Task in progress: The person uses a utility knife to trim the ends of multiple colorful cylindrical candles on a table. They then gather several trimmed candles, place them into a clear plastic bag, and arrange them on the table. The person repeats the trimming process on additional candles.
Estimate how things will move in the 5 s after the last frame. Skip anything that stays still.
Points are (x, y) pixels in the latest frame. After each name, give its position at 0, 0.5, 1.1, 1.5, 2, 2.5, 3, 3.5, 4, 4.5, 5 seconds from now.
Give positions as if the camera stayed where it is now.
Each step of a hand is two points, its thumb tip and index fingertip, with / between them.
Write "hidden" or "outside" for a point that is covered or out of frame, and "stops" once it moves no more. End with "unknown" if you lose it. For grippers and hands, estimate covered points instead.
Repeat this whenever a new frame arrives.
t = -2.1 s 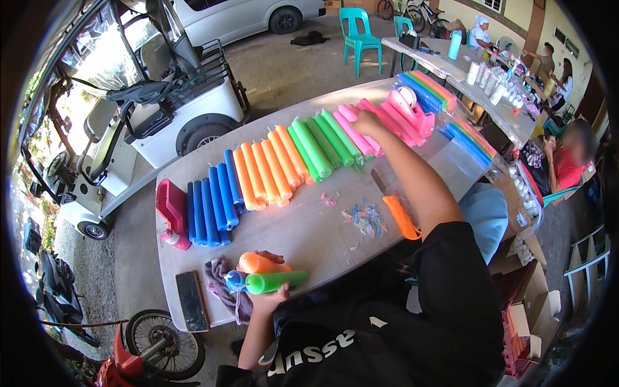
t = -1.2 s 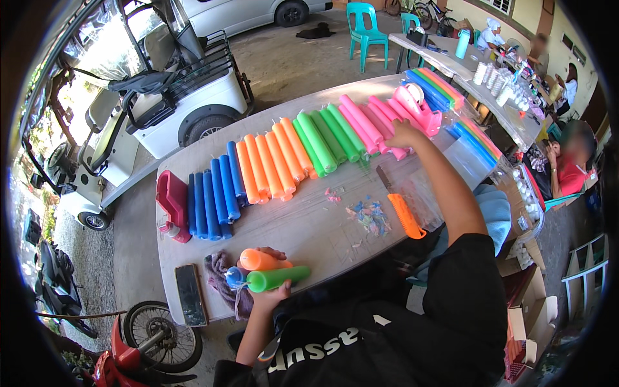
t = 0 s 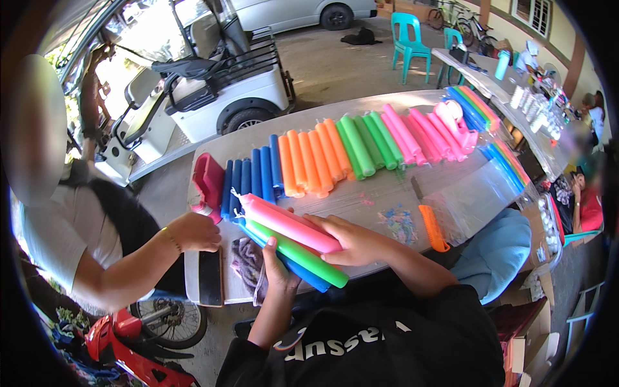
blue candle: (288, 261) (284, 256) (301, 259) (301, 258) (307, 265) (308, 264) (311, 264) (308, 260) (296, 264) (268, 270) (304, 264)
orange candle: hidden (282, 233) (293, 238) (292, 237) (299, 244) (299, 243) (299, 243) (299, 240) (289, 242) (250, 245) (282, 239)
green candle: (296, 253) (304, 248) (323, 252) (323, 252) (328, 255) (331, 257) (335, 262) (333, 261) (318, 262) (296, 266) (309, 249)
pink candle: (282, 217) (298, 221) (315, 231) (316, 232) (321, 234) (322, 237) (323, 242) (323, 241) (311, 241) (294, 247) (306, 230)
pink candle: (295, 230) (319, 236) (335, 233) (335, 233) (341, 236) (343, 237) (345, 240) (344, 239) (421, 116) (398, 130) hidden
left hand: (272, 236)/(278, 211) (320, 255)/(284, 230) (337, 265)/(288, 225) (335, 266)/(293, 222) (341, 270)/(301, 228) (340, 270)/(300, 229) (346, 276)/(290, 231) (345, 271)/(296, 225) (337, 270)/(291, 226) (288, 261)/(266, 233) (283, 237)/(286, 232)
right hand: (321, 259)/(307, 221) (315, 253)/(311, 218) (337, 246)/(322, 228) (336, 246)/(323, 230) (340, 250)/(327, 234) (341, 250)/(328, 234) (332, 258)/(325, 239) (338, 253)/(329, 236) (419, 147)/(426, 133) (394, 149)/(395, 134) (342, 263)/(339, 235)

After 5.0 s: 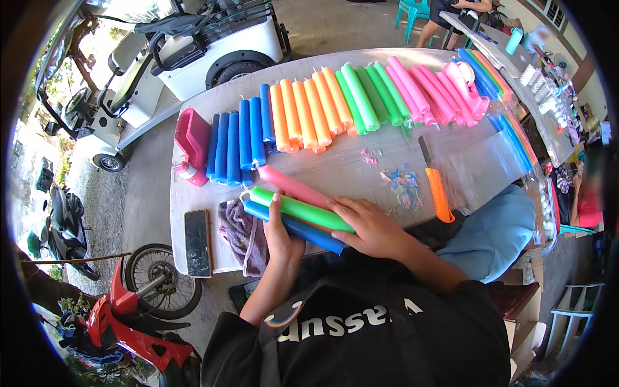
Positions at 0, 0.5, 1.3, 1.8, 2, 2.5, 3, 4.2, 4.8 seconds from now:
blue candle: (298, 228) (297, 231) (323, 246) (335, 250) (332, 255) (332, 256) (329, 257) (312, 235) (306, 210)
orange candle: (273, 202) (300, 195) (300, 195) (300, 195) (300, 195) (300, 195) (300, 195) (276, 199) (281, 217)
green candle: (303, 211) (315, 176) stops
pink candle: (300, 190) (316, 162) stops
orange-handled utility knife: (435, 182) (432, 178) (451, 170) (397, 243) (395, 242) (392, 250) (384, 246) (372, 243) (396, 228)
left hand: (274, 198)/(278, 191) (306, 249)/(314, 223) (347, 244)/(343, 217) (352, 249)/(348, 228) (347, 252)/(344, 231) (346, 253)/(342, 233) (342, 254)/(340, 233) (272, 219)/(268, 192) (283, 237)/(275, 209)
right hand: (340, 228)/(337, 197) (411, 194)/(418, 169) (451, 181)/(458, 168) (399, 260)/(404, 243) (394, 264)/(396, 241) (396, 273)/(394, 249) (392, 272)/(387, 244) (380, 263)/(372, 243) (398, 253)/(395, 227)

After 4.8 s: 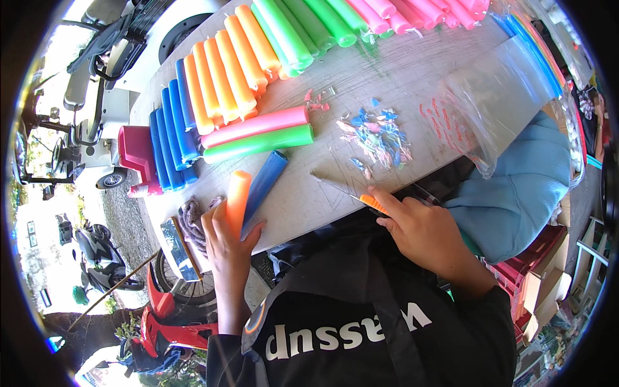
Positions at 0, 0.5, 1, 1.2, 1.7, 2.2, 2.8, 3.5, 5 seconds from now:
blue candle: (259, 192) (267, 154) stops
orange candle: (235, 208) (246, 189) (307, 219) (311, 217) (312, 220) (315, 219) (314, 222) (283, 189) (264, 167)
green candle: (258, 143) (258, 143) (258, 143) (258, 143) (258, 143) (258, 143) (258, 143) (258, 143) (248, 166)
orange-handled utility knife: (371, 201) (397, 199) (391, 210) (384, 213) (385, 219) (391, 208) (383, 220) (400, 209) (354, 218)
left hand: (247, 226)/(224, 202) (253, 200)/(233, 170) (312, 229)/(313, 198) (314, 229)/(325, 201) (312, 228)/(325, 200) (313, 230)/(325, 202) (316, 232)/(328, 205) (278, 199)/(293, 174) (266, 176)/(245, 145)
right hand: (386, 226)/(376, 192) (410, 221)/(406, 188) (397, 231)/(395, 197) (391, 236)/(388, 203) (392, 241)/(389, 210) (391, 232)/(393, 202) (392, 242)/(391, 213) (404, 231)/(410, 204) (368, 235)/(365, 211)

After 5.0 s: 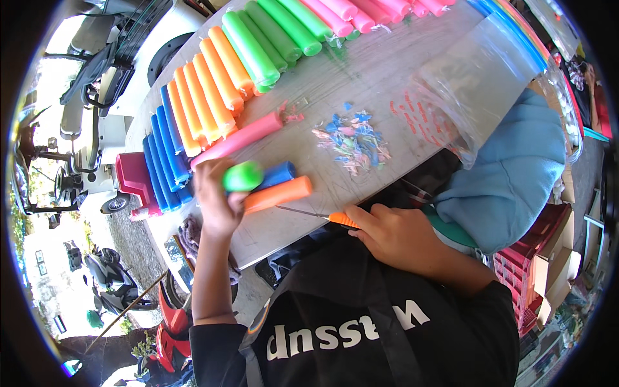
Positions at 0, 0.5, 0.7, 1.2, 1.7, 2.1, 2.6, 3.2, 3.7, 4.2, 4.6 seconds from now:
green candle: (235, 178) (250, 239) (264, 236) (300, 219) (299, 224) (301, 228) (305, 227) (268, 189) stops
pink candle: (237, 140) (237, 140) (237, 140) (237, 140) (237, 140) (237, 140) (237, 140) (235, 138) (233, 140) (286, 218) (300, 229)
orange-handled utility knife: (340, 219) (362, 201) (374, 196) (364, 205) (365, 216) (364, 215) (376, 202) (380, 205) (389, 204) (388, 205) (379, 217)
left hand: (250, 187)/(229, 160) (228, 243)/(262, 211) (283, 246)/(272, 196) (312, 222)/(303, 184) (311, 224)/(296, 185) (310, 226)/(299, 187) (315, 226)/(304, 188) (203, 162)/(204, 140) (203, 166)/(200, 141) (268, 241)/(266, 219) (290, 253)/(290, 236)
right hand: (357, 234)/(350, 210) (372, 222)/(371, 195) (385, 217)/(385, 191) (374, 230)/(377, 204) (375, 241)/(377, 214) (376, 237)/(377, 212) (384, 227)/(390, 204) (386, 228)/(394, 203) (396, 224)/(403, 202) (393, 226)/(397, 202) (384, 236)/(387, 208)

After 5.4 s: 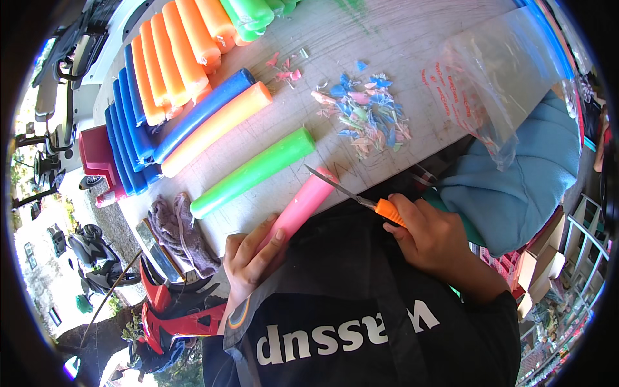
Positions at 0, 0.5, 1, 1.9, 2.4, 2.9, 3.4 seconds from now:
pink candle: (293, 217) (295, 217) (297, 218) (297, 213) (302, 203) (300, 208) (294, 212)
orange-handled utility knife: (386, 209) (385, 211) (390, 211) (391, 195) (401, 121) (405, 95) (405, 95)
left hand: (280, 238)/(281, 229) (279, 239)/(282, 230) (282, 241)/(283, 231) (282, 238)/(282, 228) (285, 230)/(283, 221) (274, 227)/(275, 221) (260, 245)/(260, 224)
right hand: (391, 229)/(394, 198) (396, 234)/(398, 201) (394, 234)/(403, 205) (393, 220)/(403, 195) (412, 154)/(423, 118) (342, 203)/(331, 178) (329, 207)/(326, 193)

